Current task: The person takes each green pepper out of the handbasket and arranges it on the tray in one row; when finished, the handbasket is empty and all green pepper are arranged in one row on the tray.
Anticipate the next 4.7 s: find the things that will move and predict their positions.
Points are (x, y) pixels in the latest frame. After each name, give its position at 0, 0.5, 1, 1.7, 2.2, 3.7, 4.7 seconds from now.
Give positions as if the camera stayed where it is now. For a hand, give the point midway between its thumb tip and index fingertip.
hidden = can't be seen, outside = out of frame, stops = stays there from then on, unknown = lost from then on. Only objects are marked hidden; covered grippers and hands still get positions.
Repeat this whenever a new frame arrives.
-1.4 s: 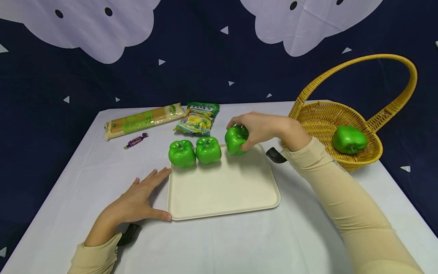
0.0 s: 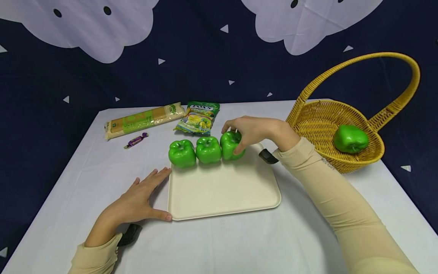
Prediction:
right hand: (229, 145) (228, 145) (228, 148) (226, 148) (241, 143) (340, 139) (341, 140)

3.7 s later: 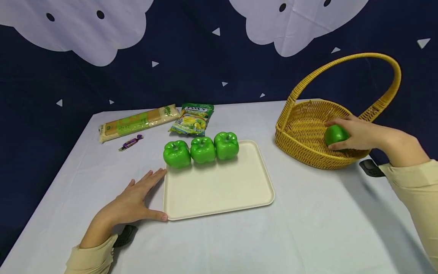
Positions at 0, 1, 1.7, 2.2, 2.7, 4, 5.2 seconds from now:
green bell pepper: (339, 137) (337, 135) (336, 133) (336, 132) (334, 127) (318, 121) (260, 134)
right hand: (330, 136) (331, 138) (332, 135) (331, 134) (329, 132) (312, 126) (258, 135)

